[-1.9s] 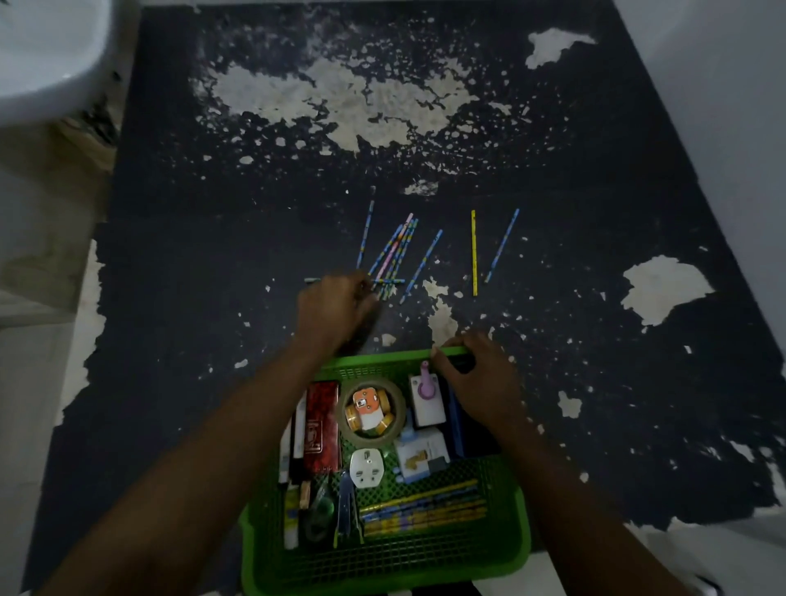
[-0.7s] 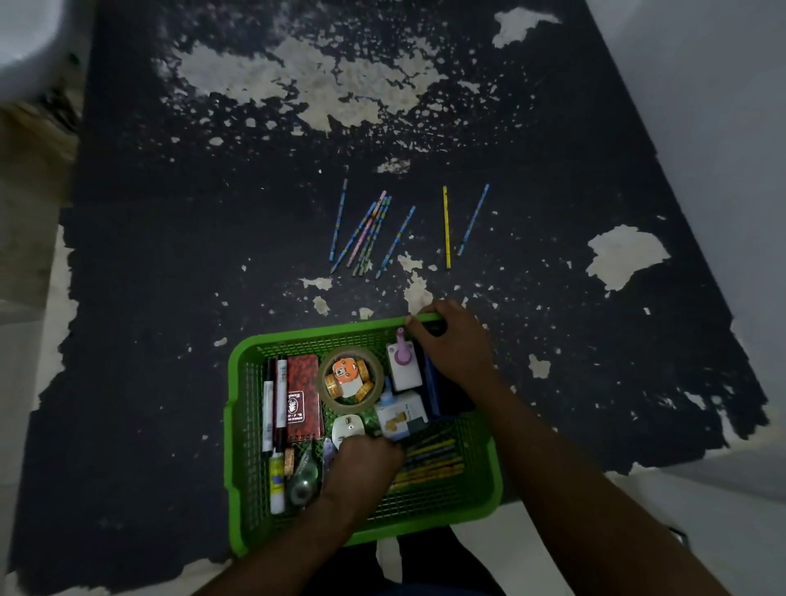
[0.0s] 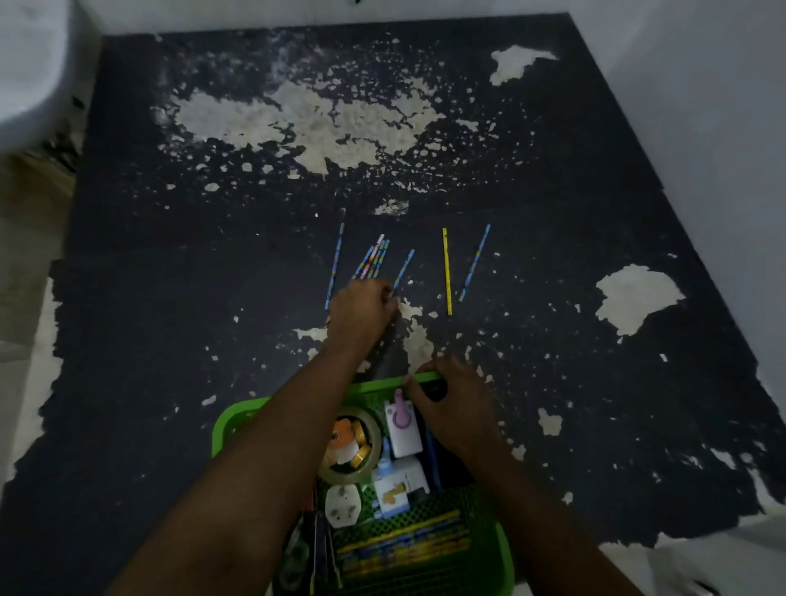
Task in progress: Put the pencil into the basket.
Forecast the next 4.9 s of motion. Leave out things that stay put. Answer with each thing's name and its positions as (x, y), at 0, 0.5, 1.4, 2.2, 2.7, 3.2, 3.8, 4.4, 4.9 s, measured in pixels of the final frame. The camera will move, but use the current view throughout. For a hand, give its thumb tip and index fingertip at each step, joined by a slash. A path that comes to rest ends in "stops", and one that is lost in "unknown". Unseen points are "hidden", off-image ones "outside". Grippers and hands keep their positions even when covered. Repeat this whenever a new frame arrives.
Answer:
blue patterned pencil: (397, 283) (404, 281) (400, 532) hidden hidden hidden hidden hidden hidden
blue patterned pencil: (335, 263) (335, 263) (335, 263) (335, 258) (365, 309) (400, 535) hidden hidden hidden
blue patterned pencil: (378, 265) (378, 265) (378, 265) (378, 265) (378, 265) (378, 265) (378, 265) (372, 278) (374, 492)
left hand: (396, 297)/(387, 295) (374, 303)/(381, 301) (343, 576)/(350, 561) (338, 288)/(322, 282) (332, 349)/(334, 340) (334, 553)/(346, 544) (296, 364)/(282, 380) (298, 372)/(274, 404) (320, 395)/(281, 406)
right hand: (411, 378)/(422, 382) (411, 381)/(422, 384) (408, 378)/(420, 384) (410, 381)/(422, 383) (409, 380)/(420, 384) (409, 378)/(421, 384) (366, 312)/(373, 316) (353, 298)/(373, 305) (378, 513)/(372, 504)

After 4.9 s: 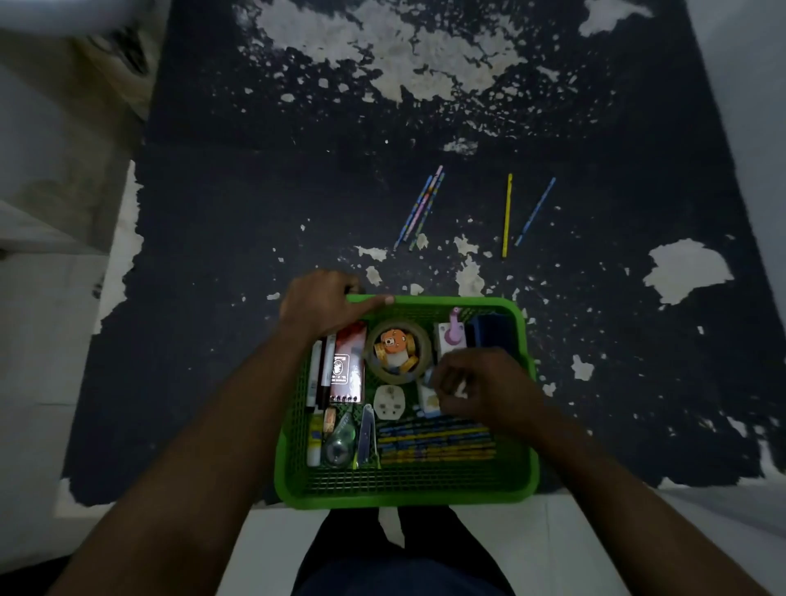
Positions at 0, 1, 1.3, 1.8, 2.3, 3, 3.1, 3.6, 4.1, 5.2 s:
blue patterned pencil: (427, 211) (427, 211) (432, 210) (442, 213) (436, 435) hidden hidden hidden hidden hidden
pink patterned pencil: (424, 203) (424, 203) (424, 203) (424, 203) (424, 203) (424, 203) (423, 204) (429, 212) (418, 370) (435, 439)
left hand: (390, 296)/(347, 306) (388, 297)/(348, 298) (390, 297)/(348, 299) (390, 298)/(346, 300) (391, 297)/(344, 305) (388, 298)/(349, 296) (388, 298)/(347, 299) (390, 298)/(347, 300) (391, 296)/(344, 303) (406, 255)/(390, 260)
right hand: (436, 398)/(431, 391) (418, 218)/(428, 217) (415, 229)/(434, 229) (444, 245)/(444, 243) (466, 429)/(462, 428) (407, 207)/(419, 209) (409, 207)/(420, 204) (418, 224)/(426, 228) (436, 393)/(425, 383) (498, 274)/(494, 306)

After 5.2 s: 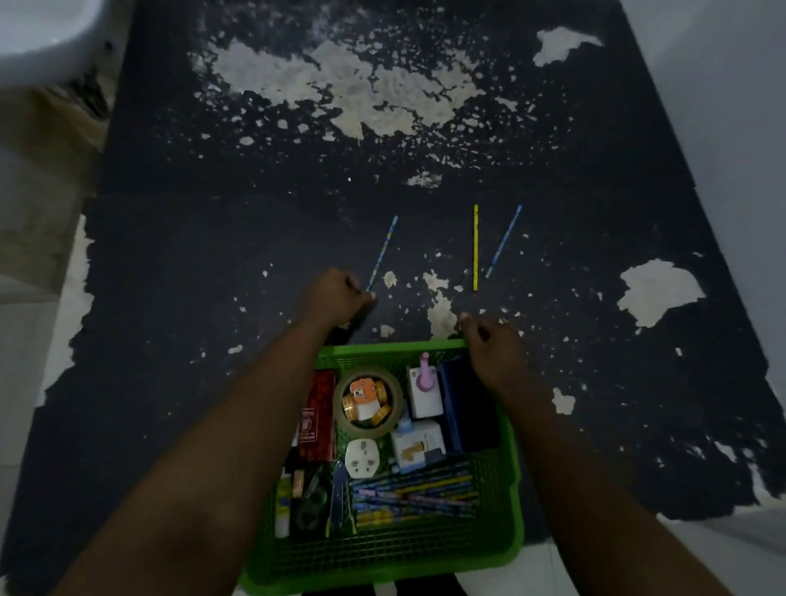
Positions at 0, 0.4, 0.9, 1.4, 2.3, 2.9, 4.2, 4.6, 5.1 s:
blue patterned pencil: (382, 254) (390, 257) (405, 475) (420, 485) hidden hidden hidden hidden hidden
yellow pencil: (475, 247) (475, 247) (475, 247) (475, 247) (474, 247) (421, 431) (425, 486) stops
blue patterned pencil: (504, 241) (504, 241) (504, 241) (504, 241) (504, 241) (504, 241) (505, 240) (514, 240) (440, 477)
left hand: (373, 297)/(357, 304) (378, 277)/(372, 277) (366, 484)/(373, 473) (407, 496)/(388, 482) (480, 256)/(462, 248) (397, 453)/(400, 439) (508, 264)/(488, 254) (497, 258)/(495, 253) (399, 492)/(409, 473)
right hand: (468, 314)/(466, 347) (467, 318)/(467, 349) (468, 318)/(480, 352) (467, 318)/(475, 351) (466, 321)/(471, 354) (469, 319)/(478, 357) (483, 312)/(489, 345) (467, 321)/(477, 354) (468, 322)/(478, 356)

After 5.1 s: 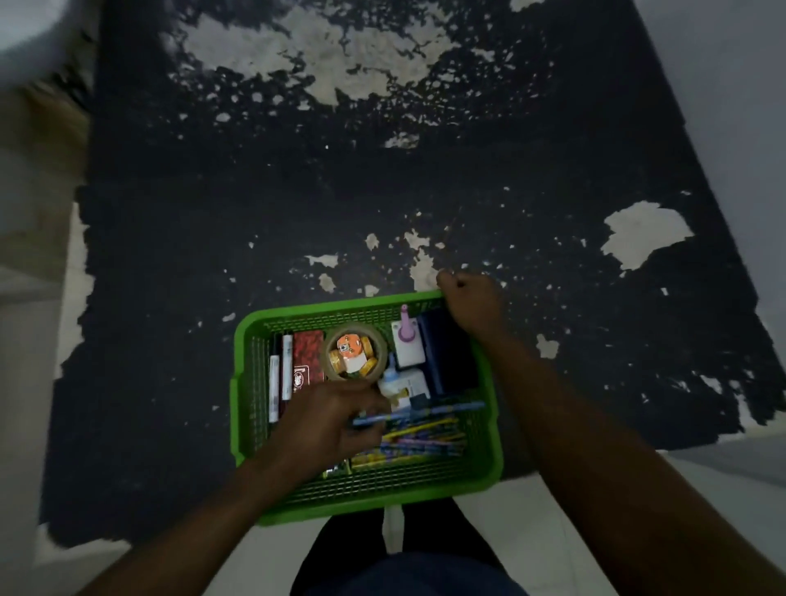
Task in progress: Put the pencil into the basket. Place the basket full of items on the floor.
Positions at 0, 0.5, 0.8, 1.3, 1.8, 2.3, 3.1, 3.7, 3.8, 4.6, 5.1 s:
green plastic basket: (366, 406) (366, 406) (366, 406) (371, 401) (370, 400) (362, 400) (341, 331) (478, 348) (530, 360) outside outside
left hand: (379, 428)/(389, 411) (371, 441)/(371, 437) (374, 459)/(387, 439) (288, 366)/(279, 358) (237, 383)/(234, 374) (229, 388)/(226, 356) (76, 290)/(85, 253) (178, 170)/(189, 127) (259, 160)/(257, 105) outside outside
right hand: (445, 274)/(455, 304) (445, 272)/(453, 305) (444, 271)/(452, 304) (450, 262)/(452, 294) (477, 353)/(468, 367) (472, 353)/(466, 370) (547, 209)/(541, 247) (765, 193)/(778, 280) outside outside outside

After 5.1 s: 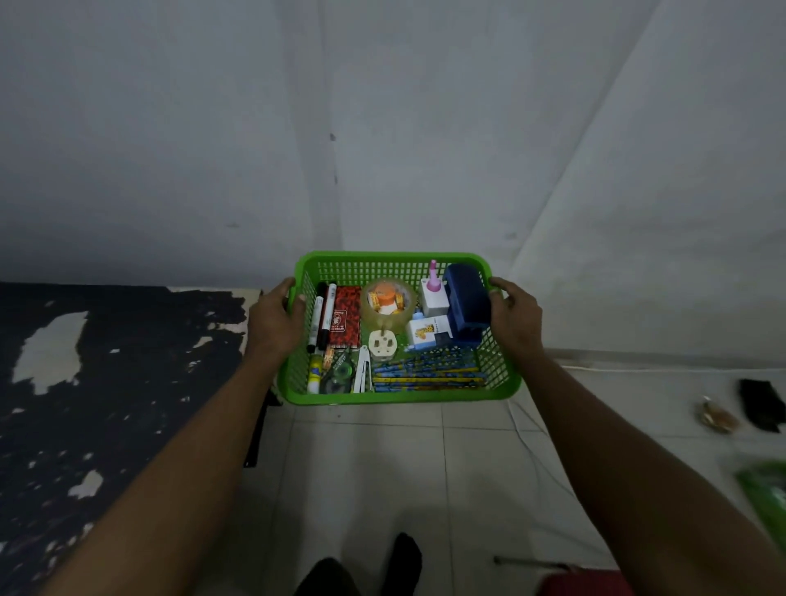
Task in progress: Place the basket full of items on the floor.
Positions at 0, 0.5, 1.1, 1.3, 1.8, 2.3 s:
green plastic basket: (395, 328) (414, 334) (415, 390) (410, 401) (401, 401) (399, 389)
left hand: (299, 296)/(294, 282) (340, 308)/(339, 298) (364, 374)/(364, 366) (364, 385)/(364, 378) (360, 389)/(361, 382) (360, 376)/(359, 372)
right hand: (497, 293)/(490, 281) (494, 309)/(491, 304) (467, 374)/(466, 370) (458, 389)/(457, 384) (442, 390)/(442, 386) (440, 377)/(439, 374)

